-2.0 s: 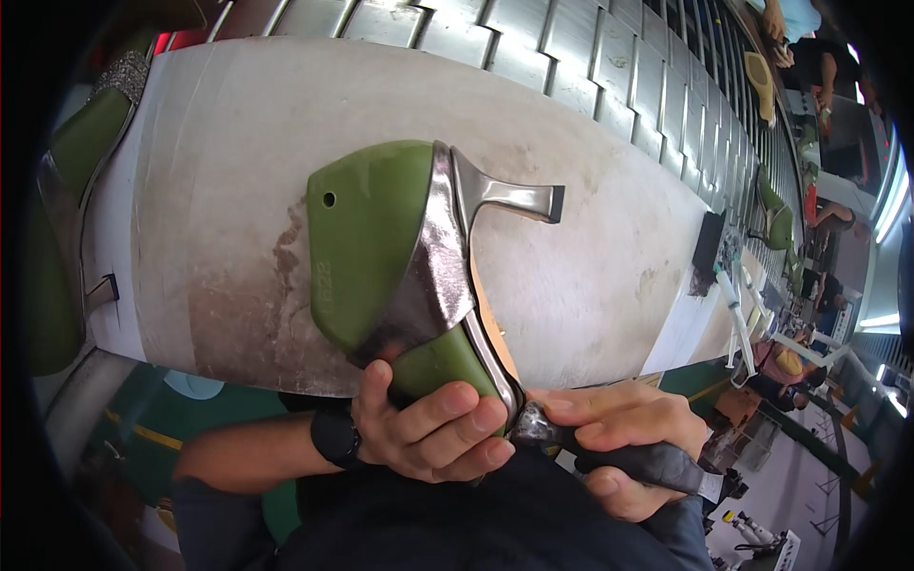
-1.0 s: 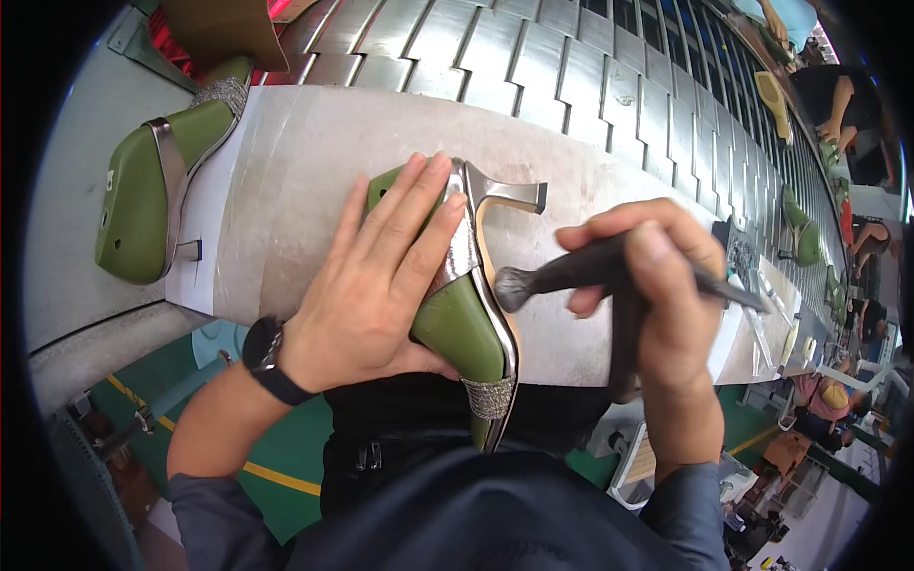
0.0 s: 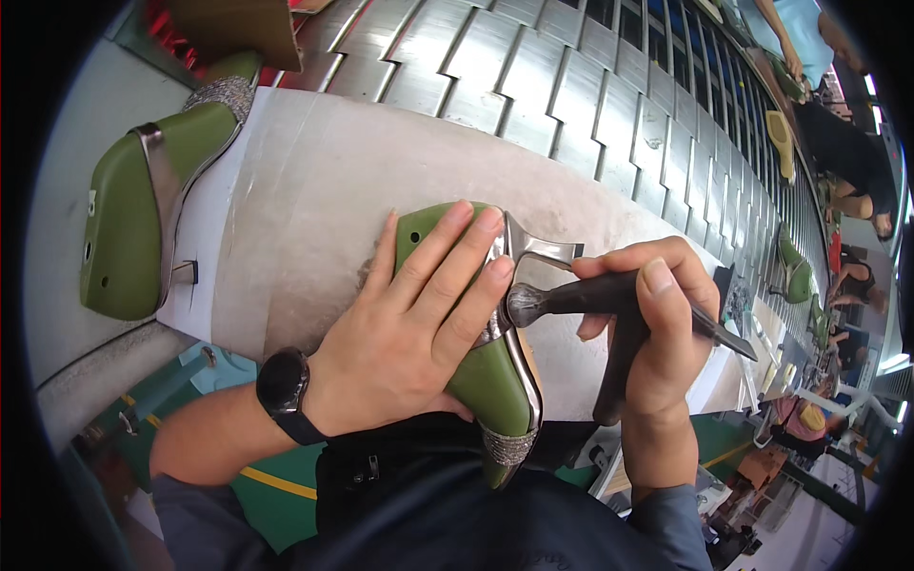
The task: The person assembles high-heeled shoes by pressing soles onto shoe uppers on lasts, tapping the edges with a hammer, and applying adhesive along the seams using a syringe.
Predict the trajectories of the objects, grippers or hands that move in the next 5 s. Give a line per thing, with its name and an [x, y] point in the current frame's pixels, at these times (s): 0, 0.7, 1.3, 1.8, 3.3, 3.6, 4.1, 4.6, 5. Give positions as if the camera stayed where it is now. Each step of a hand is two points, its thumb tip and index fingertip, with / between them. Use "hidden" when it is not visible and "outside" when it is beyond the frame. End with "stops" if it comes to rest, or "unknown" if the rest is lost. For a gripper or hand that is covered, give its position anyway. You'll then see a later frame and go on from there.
green-lasted high-heeled sandal with metallic straps: [478, 335] [432, 281] [418, 250] [406, 183] [697, 126] stops
green-lasted high-heeled sandal with metallic straps: [150, 200] [150, 200] [150, 200] [150, 200] [444, 405] [443, 421] [426, 324] [436, 343] [432, 335]
dark cobbler's hammer: [631, 294] [601, 259] [601, 414] [629, 297] [629, 297] [629, 297] [629, 297] [624, 293] [612, 345]
left hand: [467, 400]/[509, 254] [450, 373]/[501, 238] [462, 357]/[527, 341] [402, 363]/[560, 202] [307, 502]/[293, 376] [308, 527]/[285, 394] [330, 330]/[379, 296] [454, 405]/[409, 266] [459, 440]/[413, 274]
right hand: [646, 253]/[610, 255] [611, 257]/[583, 274] [671, 429]/[649, 411] [545, 397]/[620, 362] [646, 314]/[657, 299] [635, 374]/[638, 334] [464, 472]/[517, 418] [630, 310]/[634, 261] [566, 368]/[558, 315]

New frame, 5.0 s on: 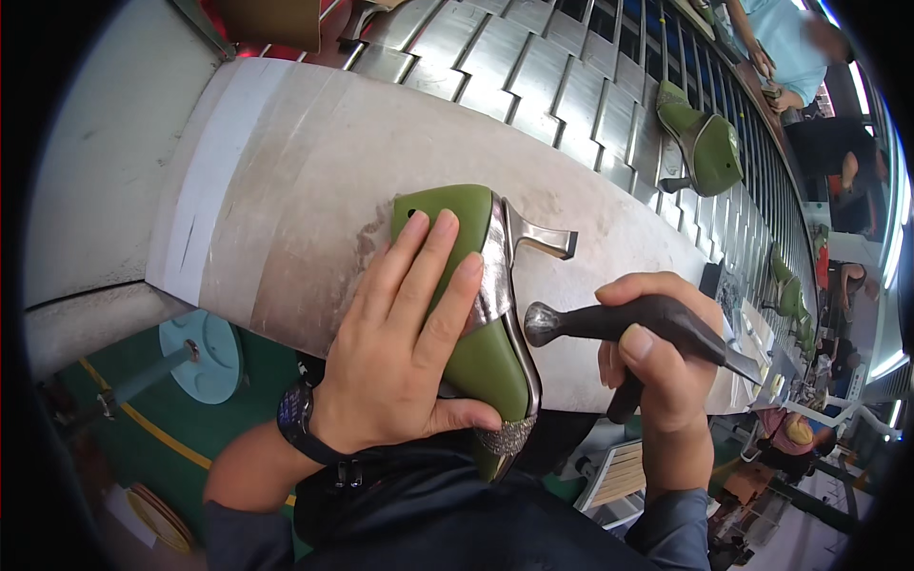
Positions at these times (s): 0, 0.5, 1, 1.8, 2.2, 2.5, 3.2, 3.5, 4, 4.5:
green-lasted high-heeled sandal with metallic straps: [478, 314] [467, 284] [454, 304] [422, 257] [477, 274] [469, 271] [465, 262] [456, 257] [547, 69] [607, 51]
dark cobbler's hammer: [650, 318] [636, 278] [631, 283] [654, 306] [629, 369] [596, 376] [608, 312] [607, 344] [590, 292] [603, 295]
left hand: [505, 419]/[474, 248] [502, 414]/[480, 259] [488, 407]/[463, 239] [426, 98]/[479, 173] [475, 282]/[464, 202] [474, 291]/[452, 204] [467, 307]/[443, 199] [463, 299]/[435, 196] [596, 75]/[562, 26] outside
right hand: [616, 336]/[604, 292] [583, 300]/[578, 272] [585, 296]/[572, 282] [645, 290]/[630, 272] [614, 365]/[604, 325] [572, 384]/[569, 332] [545, 334]/[544, 303] [594, 324]/[591, 287] [606, 316]/[621, 281] [621, 316]/[642, 287]

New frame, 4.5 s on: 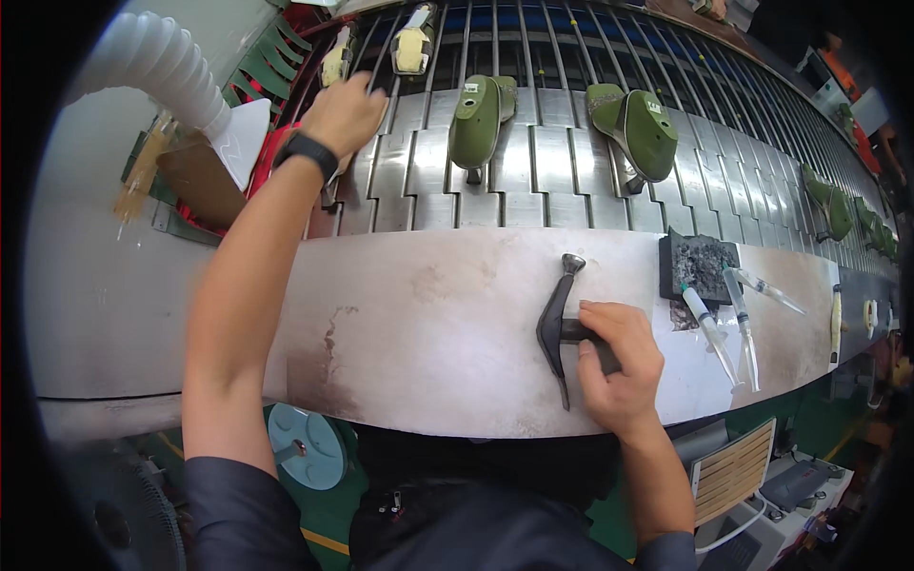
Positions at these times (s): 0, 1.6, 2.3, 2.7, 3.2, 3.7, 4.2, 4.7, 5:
metallic sandal upper on green last: [413, 46] [282, 214] [282, 330] [272, 337] [283, 335] stops
tan sole with metallic heel: [333, 178] [436, 228] [490, 283] [438, 291] [460, 310] [431, 387] [435, 391] [455, 393] [497, 317]
left hand: [383, 98]/[364, 81] [286, 273]/[235, 222] [279, 366]/[240, 348] [283, 372]/[242, 355] [347, 466]/[329, 443] [430, 468]/[433, 459] [415, 463]/[411, 458] [324, 443]/[296, 418] [260, 395]/[242, 370]
right hand: [586, 339]/[584, 308] [432, 285]/[454, 231] [402, 340]/[409, 369] [398, 333]/[424, 385] [442, 420]/[445, 400] [444, 466]/[448, 449] [441, 464]/[445, 461] [441, 460]/[436, 453] [466, 381]/[463, 358]

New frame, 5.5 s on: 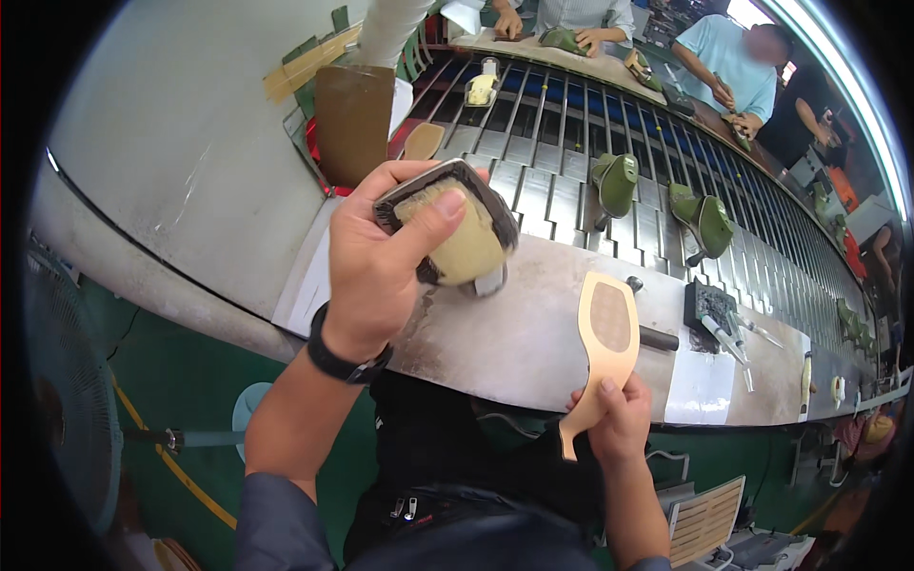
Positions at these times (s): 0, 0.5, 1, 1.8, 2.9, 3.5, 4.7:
metallic sandal upper on green last: [457, 228] [519, 303] [523, 310] [492, 310] [476, 315] [460, 348] [413, 330]
tan sole with metallic heel: [607, 357] [534, 397] [584, 355] [489, 374] [472, 382] [504, 345] [412, 389]
left hand: [452, 192]/[453, 167] [547, 299]/[556, 255] [501, 213]/[556, 212] [473, 394]/[525, 277] [462, 321]/[510, 283] [443, 242]/[536, 244] [366, 339]/[393, 310]
right hand: [602, 378]/[593, 367] [538, 413]/[507, 394] [615, 343]/[547, 326] [500, 397]/[468, 387] [482, 400]/[455, 396] [533, 349]/[495, 347] [413, 413]/[416, 416]

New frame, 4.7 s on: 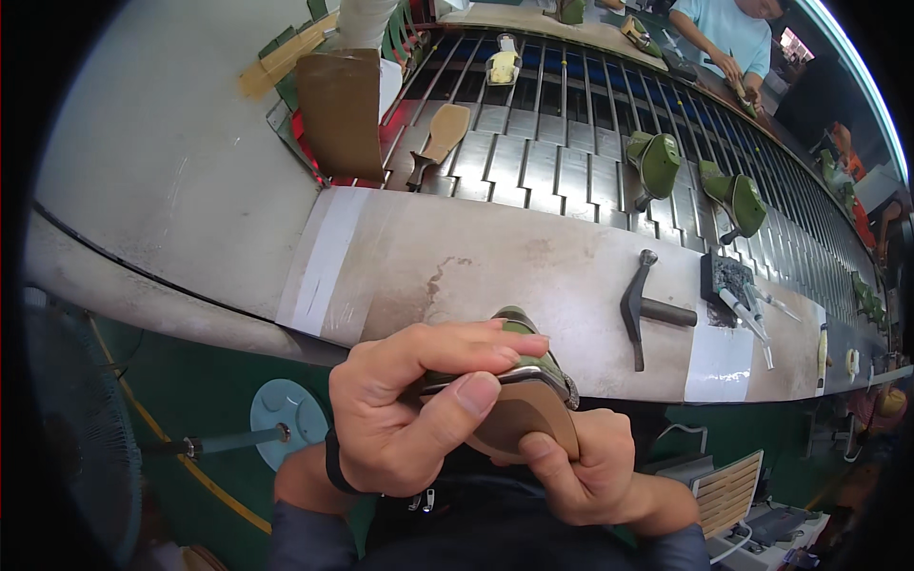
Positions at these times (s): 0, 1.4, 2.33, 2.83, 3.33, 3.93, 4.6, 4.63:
metallic sandal upper on green last: [526, 364] [442, 333] [474, 317] [568, 317] [472, 336] [454, 326] [463, 313] [465, 315]
tan sole with metallic heel: [526, 425] [398, 375] [434, 357] [570, 344] [498, 367] [471, 360] [491, 330] [494, 332]
left hand: [503, 398]/[507, 349] [362, 291]/[337, 283] [440, 289]/[404, 256] [438, 279]/[493, 278] [437, 250]/[501, 267] [393, 267]/[499, 276] [452, 194]/[509, 236] [461, 195]/[512, 227]
right hand: [514, 441]/[510, 440] [448, 406]/[468, 400] [490, 364]/[525, 328] [661, 341]/[646, 316] [516, 344]/[514, 283] [488, 338]/[484, 307] [505, 287]/[499, 255] [509, 280]/[505, 248]

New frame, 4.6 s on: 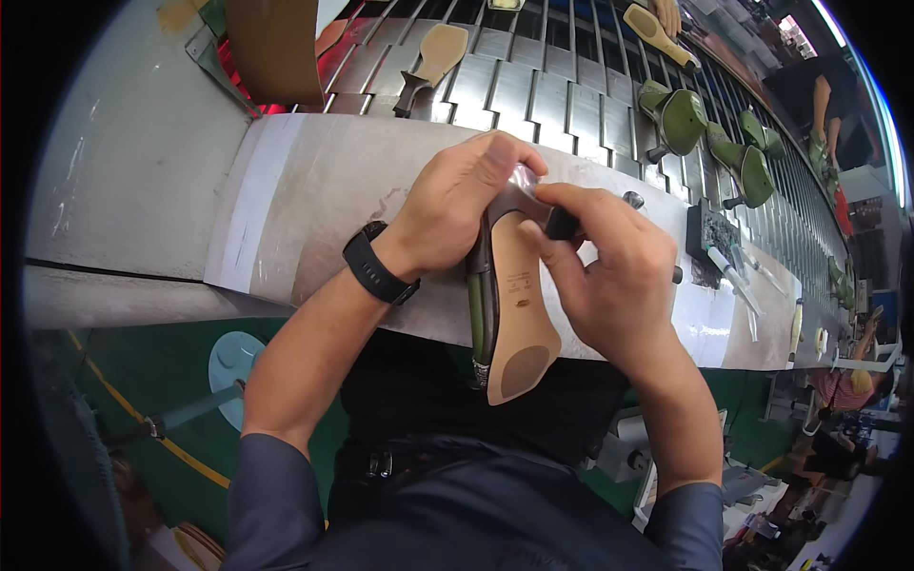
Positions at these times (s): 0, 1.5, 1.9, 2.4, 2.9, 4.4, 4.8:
metallic sandal upper on green last: [483, 278] [476, 294] [472, 288] [461, 287] [459, 289] [474, 275] [476, 270]
tan sole with metallic heel: [520, 300] [509, 308] [504, 302] [492, 301] [494, 304] [480, 318] [461, 316]
left hand: [489, 123]/[537, 168] [514, 139]/[532, 166] [485, 127]/[532, 167] [470, 128]/[528, 165] [482, 132]/[529, 165] [453, 348]/[422, 270] [443, 344]/[434, 273]
right hand: [539, 235]/[542, 197] [496, 265]/[546, 281] [489, 264]/[526, 254] [470, 249]/[491, 226] [466, 229]/[483, 222] [505, 319]/[520, 230] [501, 305]/[506, 226]

